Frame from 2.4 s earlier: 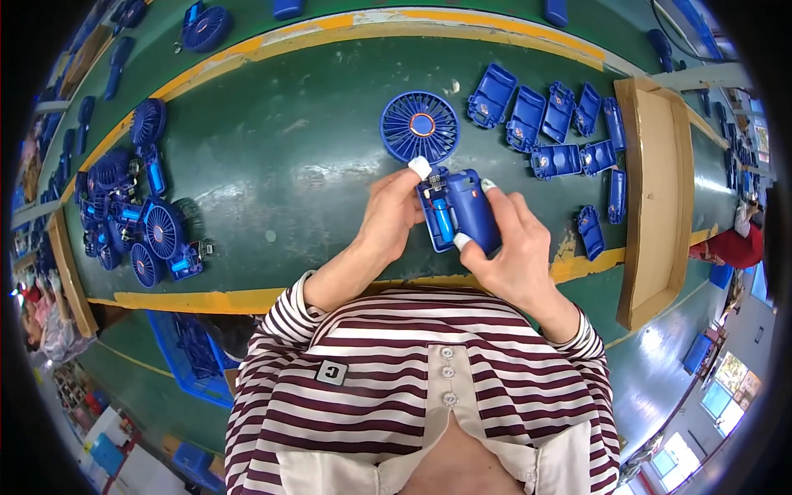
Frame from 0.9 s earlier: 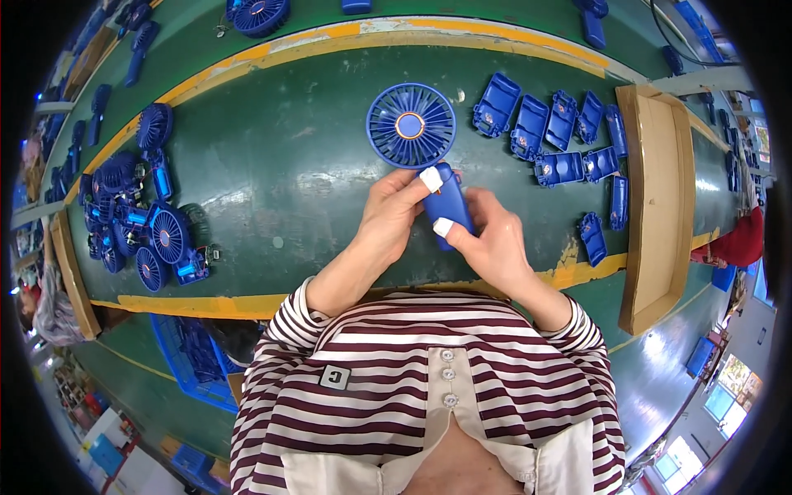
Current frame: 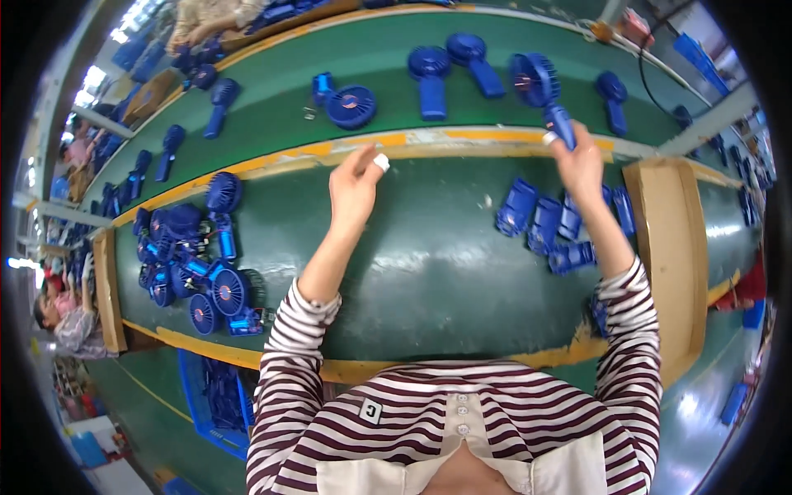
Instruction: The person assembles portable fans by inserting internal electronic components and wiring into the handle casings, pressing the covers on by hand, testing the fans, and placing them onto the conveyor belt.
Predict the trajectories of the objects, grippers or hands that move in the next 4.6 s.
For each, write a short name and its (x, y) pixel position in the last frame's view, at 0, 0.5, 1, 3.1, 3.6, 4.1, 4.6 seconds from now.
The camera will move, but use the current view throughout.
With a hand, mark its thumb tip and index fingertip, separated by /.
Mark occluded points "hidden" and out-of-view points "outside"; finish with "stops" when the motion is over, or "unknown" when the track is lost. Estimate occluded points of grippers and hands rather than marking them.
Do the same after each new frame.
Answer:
blue handheld fan: (542, 94) (624, 146) stops
blue handle cover: (561, 127) (572, 98) (572, 98) hidden hidden hidden hidden
blue fan with round grille head: (350, 106) (368, 98) (458, 264) (506, 273) (506, 276) (453, 232) (478, 250)
blue handle casing with battery: (323, 88) (323, 88) (391, 218) (462, 315) (460, 311) (428, 298) (449, 317)
left hand: (384, 163)/(374, 146) (381, 127)/(358, 86) (446, 290)/(443, 237) (465, 322)/(468, 300) (472, 312)/(471, 299) (429, 262)/(440, 270) (452, 281)/(463, 285)
right hand: (551, 142)/(561, 127) (515, 101)/(528, 83) (467, 272)/(480, 237) (482, 268)/(468, 247) (486, 272)/(469, 252) (492, 270)/(496, 255) (462, 291)/(463, 281)

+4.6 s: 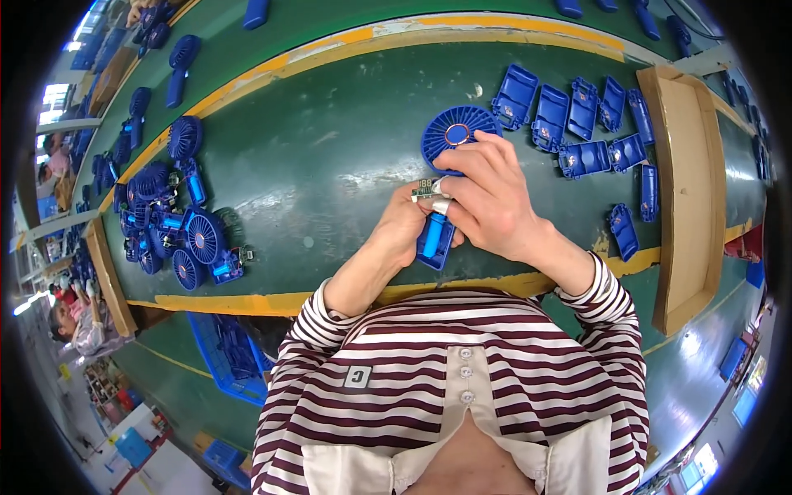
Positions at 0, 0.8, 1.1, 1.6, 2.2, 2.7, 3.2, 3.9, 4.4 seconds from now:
blue fan with round grille head: (460, 139) (445, 127) (444, 130) (443, 131) (445, 133) stops
blue handle casing with battery: (436, 235) (454, 224) stops
left hand: (442, 189)/(456, 194) (437, 177)/(452, 174) (431, 171)/(449, 176) (434, 171)/(450, 175) (436, 172)/(452, 178) (456, 194)/(461, 194) (443, 187)/(456, 187) stops
right hand: (452, 200)/(452, 187) (473, 207)/(472, 200) (483, 193)/(478, 182) (487, 186)/(476, 175) (481, 202)/(474, 187) (475, 212)/(472, 195) (476, 217)/(469, 197) (479, 210)/(469, 191) (481, 209)/(471, 189)

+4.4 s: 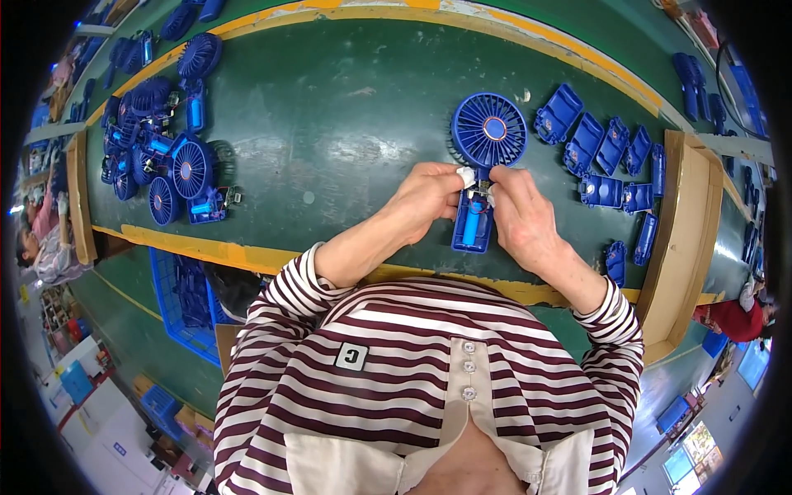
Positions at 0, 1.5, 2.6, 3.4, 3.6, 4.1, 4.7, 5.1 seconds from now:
left hand: (465, 176)/(479, 182) (476, 209)/(487, 187) (473, 211)/(487, 179) (474, 212)/(490, 182) (478, 213)/(488, 180) (479, 191)/(486, 187) (473, 190)/(477, 194) (476, 177)/(482, 179)

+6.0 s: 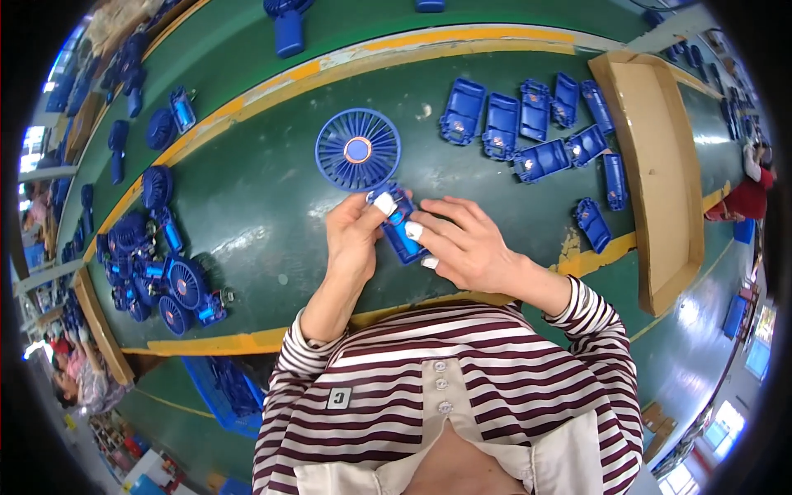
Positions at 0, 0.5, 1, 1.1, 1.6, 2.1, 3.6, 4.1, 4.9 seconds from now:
blue fan with round grille head: (358, 150) (363, 155) (365, 155) (368, 155) (382, 161) (382, 162) (365, 154) (373, 140) (367, 151)
blue handle casing with battery: (401, 228) (403, 232) (405, 229) (410, 230) (426, 233) (418, 232) (415, 227) (417, 216) (417, 221)
blue handle cover: (462, 111) (451, 112) (434, 297) (441, 321) (454, 221) (424, 225) (418, 223) (420, 211) (420, 215)
left hand: (388, 199)/(396, 189) (388, 204)/(398, 195) (385, 205)/(398, 193) (392, 204)/(403, 193) (390, 197)/(413, 195) (379, 192)/(411, 192) (397, 200)/(405, 187) (409, 197)/(411, 180) (401, 198)/(412, 176)
right hand: (442, 253)/(418, 222) (469, 105)/(445, 91) (449, 296)/(446, 284) (461, 327)/(441, 308) (460, 246)/(463, 202) (432, 245)/(435, 202) (407, 235)/(408, 222) (409, 223)/(410, 212) (399, 226)/(409, 191)

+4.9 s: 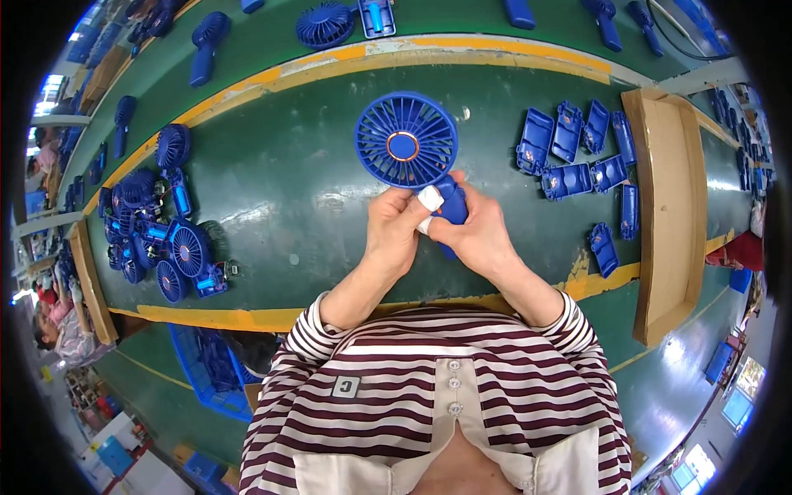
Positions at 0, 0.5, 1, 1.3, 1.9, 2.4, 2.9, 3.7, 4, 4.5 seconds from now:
blue fan with round grille head: (406, 141) (408, 132) (408, 119) (411, 114) (373, 146) (423, 185) (374, 147) (429, 184) (464, 217) (462, 226)
blue handle casing with battery: (444, 218) (445, 212) (442, 203) (442, 199) (400, 226) (434, 259) (421, 217) (438, 276) (451, 292) (444, 299)
blue handle cover: (448, 213) (447, 208) (444, 200) (446, 195) (401, 224) (435, 257) (423, 215) (440, 277) (454, 294) (447, 300)
blue fan head with wired casing: (327, 26) (327, 26) (327, 26) (327, 26) (406, 5) (262, 137) (232, 190) stops
left hand: (434, 192)/(446, 173) (429, 181)/(439, 169) (440, 186)/(443, 163) (439, 184)/(442, 156) (396, 209)/(403, 189) (434, 237)/(443, 224) (409, 201)/(416, 184) (445, 287)/(454, 232) (451, 308)/(472, 258) (445, 311)/(457, 275)
right hand: (426, 221)/(438, 188) (427, 216)/(433, 198) (435, 210)/(432, 196) (432, 205)/(432, 189) (415, 32)/outside (291, 147)/(275, 114) (432, 247)/(445, 191) (488, 174)/(489, 138) (467, 162)/(456, 175) (493, 186)/(477, 187)

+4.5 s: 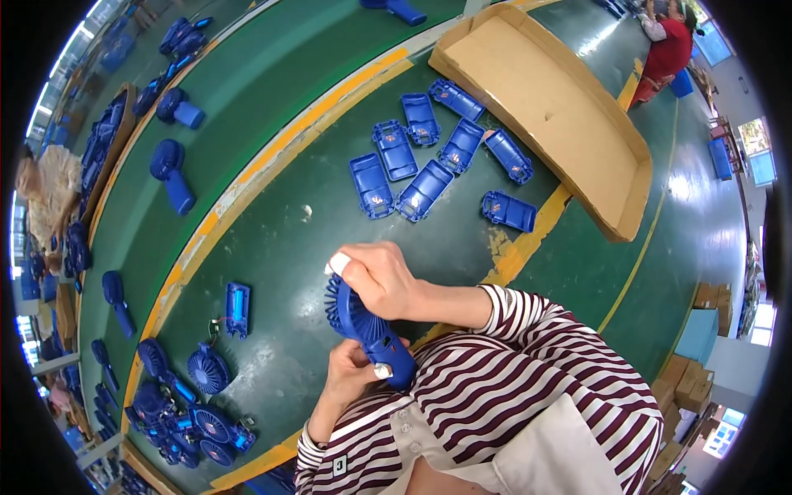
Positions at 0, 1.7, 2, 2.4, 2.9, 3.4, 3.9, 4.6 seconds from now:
blue fan with round grille head: (354, 303) (293, 250) (283, 254) (277, 272) (295, 265) stops
blue handle casing with battery: (389, 359) (352, 303) (343, 301) (335, 316) (350, 318) (349, 316) (347, 311) (354, 306)
blue handle cover: (394, 358) (361, 294) (363, 274) (388, 247) (388, 247) (388, 247) (388, 247) (382, 255)
left hand: (392, 369)/(389, 333) (351, 305)/(330, 272) (330, 297)/(328, 271) (319, 315)/(317, 289) (333, 304)/(333, 287) (329, 297)/(335, 286) (322, 298)/(327, 285) (325, 295)/(334, 281)
right hand: (345, 264)/(341, 269) (341, 304)/(342, 286) (340, 278)/(352, 246) (343, 289)/(325, 273) (350, 289)/(334, 287) (350, 289)/(336, 285) (356, 290)/(343, 276) (399, 267)/(385, 235)

